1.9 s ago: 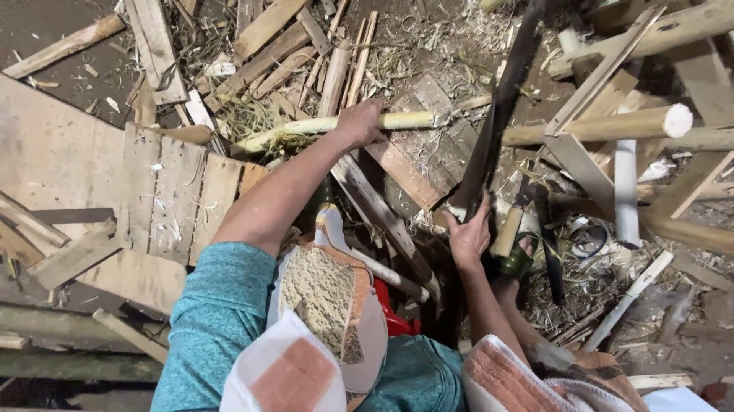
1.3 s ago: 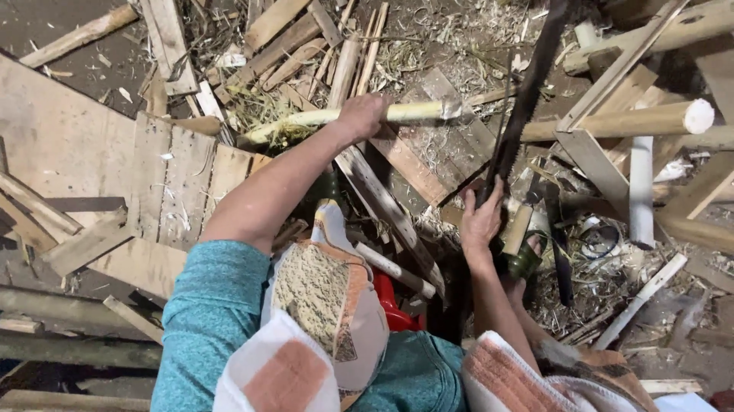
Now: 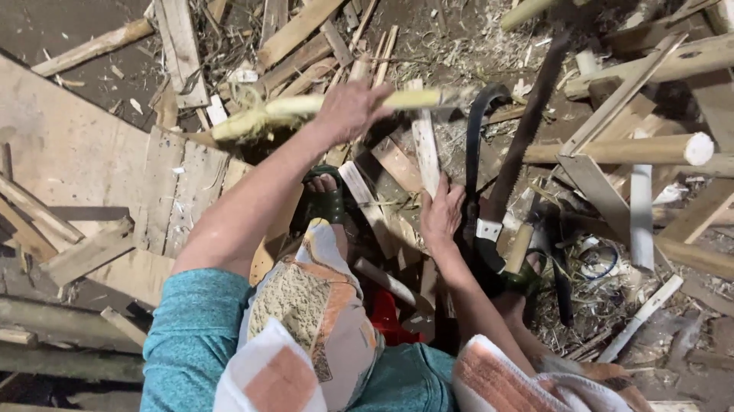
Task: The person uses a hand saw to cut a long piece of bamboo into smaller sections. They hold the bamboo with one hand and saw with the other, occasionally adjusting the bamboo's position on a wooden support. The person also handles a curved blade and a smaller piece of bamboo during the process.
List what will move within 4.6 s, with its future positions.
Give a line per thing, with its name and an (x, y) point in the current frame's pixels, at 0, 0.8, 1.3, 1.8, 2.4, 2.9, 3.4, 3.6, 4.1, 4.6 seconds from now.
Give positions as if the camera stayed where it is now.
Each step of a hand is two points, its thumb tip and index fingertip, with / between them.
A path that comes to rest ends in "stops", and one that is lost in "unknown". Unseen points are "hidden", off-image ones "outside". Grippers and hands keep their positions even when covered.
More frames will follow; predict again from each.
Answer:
long peeled yellow-green stick with frayed bark: (327, 105) (345, 130) (345, 130) (346, 129) (343, 129) (341, 120) (344, 118) (343, 115) (346, 118) (350, 119)
curved dark sickle blade: (473, 172) (470, 167) (476, 163) (460, 142) (452, 141) (450, 150) (454, 148) (458, 141) (475, 127) (462, 112)
narrow pale wooden slat: (429, 166) (488, 184) stops
left hand: (392, 103)/(391, 91) (389, 126)/(386, 116) (391, 127)/(385, 115) (392, 124)/(384, 116) (392, 123)/(382, 118) (385, 114)/(377, 108) (383, 113)/(375, 105) (384, 110)/(374, 102) (392, 113)/(386, 103) (397, 112)/(395, 97)
right hand: (426, 193)/(443, 171) (454, 230)/(483, 212) (458, 231)/(474, 212) (456, 208)/(470, 183) (418, 216)/(459, 192) (421, 227)/(449, 214) (434, 222)/(455, 206) (457, 207)/(465, 194) (470, 201)/(478, 187) (463, 187)/(474, 160)

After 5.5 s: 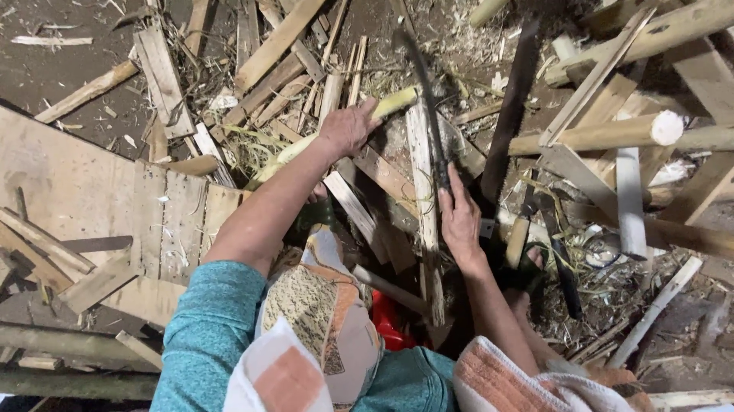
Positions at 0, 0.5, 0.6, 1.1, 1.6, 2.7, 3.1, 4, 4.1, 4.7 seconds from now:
left hand: (379, 121)/(369, 109) (378, 123)/(374, 104) (378, 123)/(373, 108) (379, 123)/(371, 109) (381, 117)/(369, 111) (380, 117)/(370, 113) (382, 112)/(372, 107) (370, 112)/(390, 96) stops

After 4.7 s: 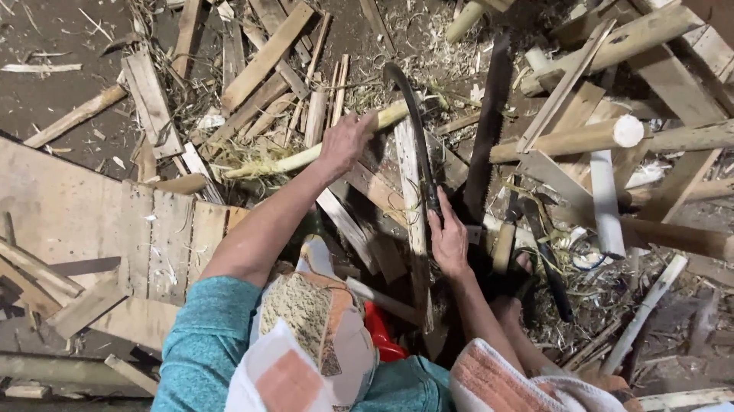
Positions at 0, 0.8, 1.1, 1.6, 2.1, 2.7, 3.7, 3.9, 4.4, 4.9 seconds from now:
long peeled yellow-green stick with frayed bark: (319, 151) (308, 139) (310, 138) (307, 139) (307, 141) (310, 142) (310, 144) (308, 142) (306, 135) (309, 129)
curved dark sickle blade: (421, 147) (419, 146) (420, 143) (419, 147) (417, 149) (418, 143) (421, 137) (427, 143) (435, 140) (437, 135)
left hand: (371, 136)/(373, 120) (358, 125)/(377, 114) (357, 125)/(376, 113) (357, 124)/(375, 111) (359, 128)/(379, 115) (356, 125)/(375, 112) (354, 126)/(373, 114) (352, 125)/(373, 113) (362, 126)/(370, 105) (369, 134)/(370, 111)

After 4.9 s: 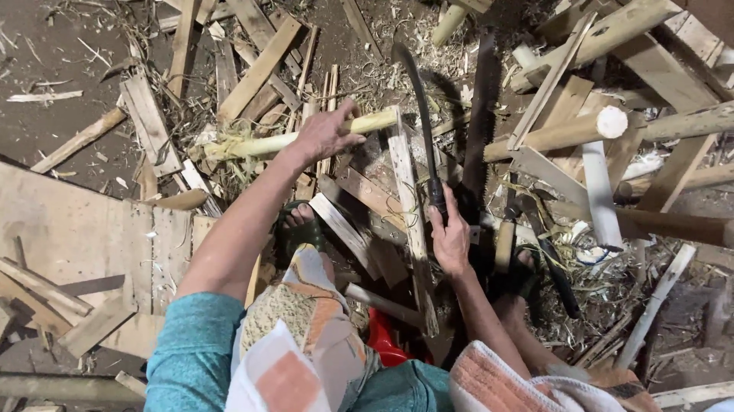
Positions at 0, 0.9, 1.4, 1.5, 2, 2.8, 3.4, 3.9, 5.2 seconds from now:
long peeled yellow-green stick with frayed bark: (300, 137) (290, 136) (349, 180) (376, 212) (480, 359) (371, 225) (418, 251) (455, 268) outside
curved dark sickle blade: (428, 135) (440, 151) (450, 164) stops
left hand: (360, 139)/(359, 116) (363, 110)/(352, 116) (404, 149)/(393, 163) (427, 195)/(420, 199) (582, 364)/(549, 330) (410, 263)/(412, 229) (425, 181)/(415, 175) (450, 181)/(424, 185) (431, 237)/(412, 264)
right hand: (433, 207)/(445, 184) (439, 214)/(454, 190) (470, 192)/(470, 174) (523, 207)/(504, 178) (605, 317)/(574, 306) (350, 277)/(362, 250) (425, 295)/(413, 295) (490, 350)/(473, 287) outside

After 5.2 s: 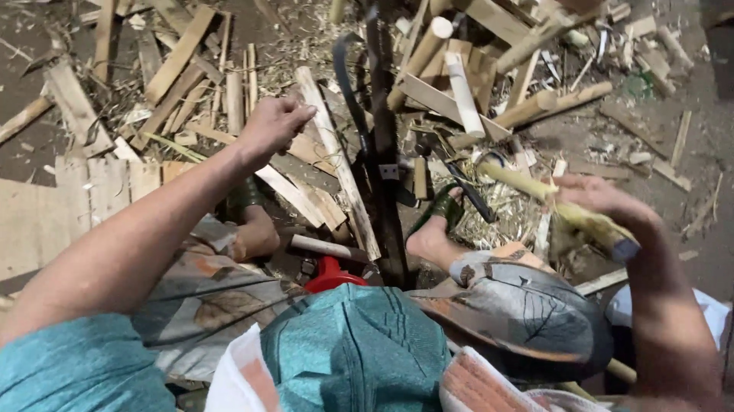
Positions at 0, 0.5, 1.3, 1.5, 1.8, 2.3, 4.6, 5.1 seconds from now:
long peeled yellow-green stick with frayed bark: (556, 204) (502, 172) (445, 112) (444, 104) (435, 95) (449, 103) hidden hidden
narrow pale wooden slat: (337, 160) (337, 160) (337, 160) (337, 160) (337, 160) (337, 160) (305, 198) (312, 199)
left hand: (312, 110)/(299, 128) (317, 125)/(312, 125) (308, 143)/(306, 141) (304, 145)/(300, 143) (293, 139)/(289, 139) (236, 81)/(230, 76) unknown
right hand: (564, 233)/(565, 207) (498, 162)/(479, 163) (449, 96)/(445, 99) (459, 86)/(451, 92) (440, 85)/(436, 91) (444, 83)/(436, 87) (330, 225)/(325, 209) (349, 211)/(350, 194)

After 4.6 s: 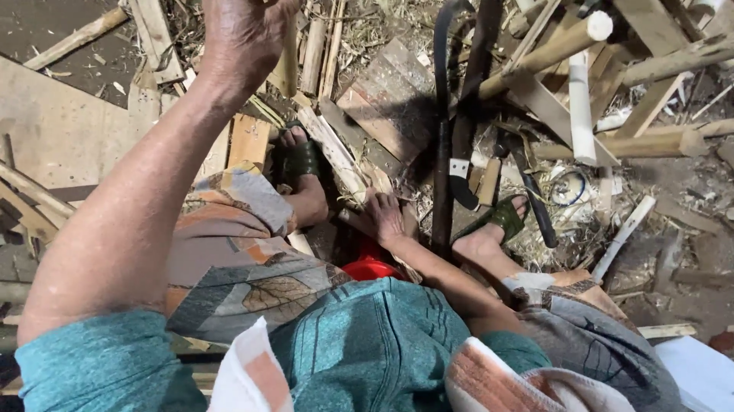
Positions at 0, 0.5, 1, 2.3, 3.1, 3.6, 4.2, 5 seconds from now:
long peeled yellow-green stick with frayed bark: hidden hidden (287, 53) (457, 68) (454, 89) (465, 100) (408, 84) (376, 69)
short pale round stick: (358, 222) (358, 222) (358, 216) (469, 87) (492, 128) (469, 134) (520, 182) (531, 211)
right hand: (372, 210)/(371, 192) (397, 200)/(401, 182) (362, 232)/(349, 216) (440, 105)/(443, 91) (428, 130)/(445, 107) (436, 130)/(448, 116) (507, 107)/(494, 78) (496, 110)/(476, 85)

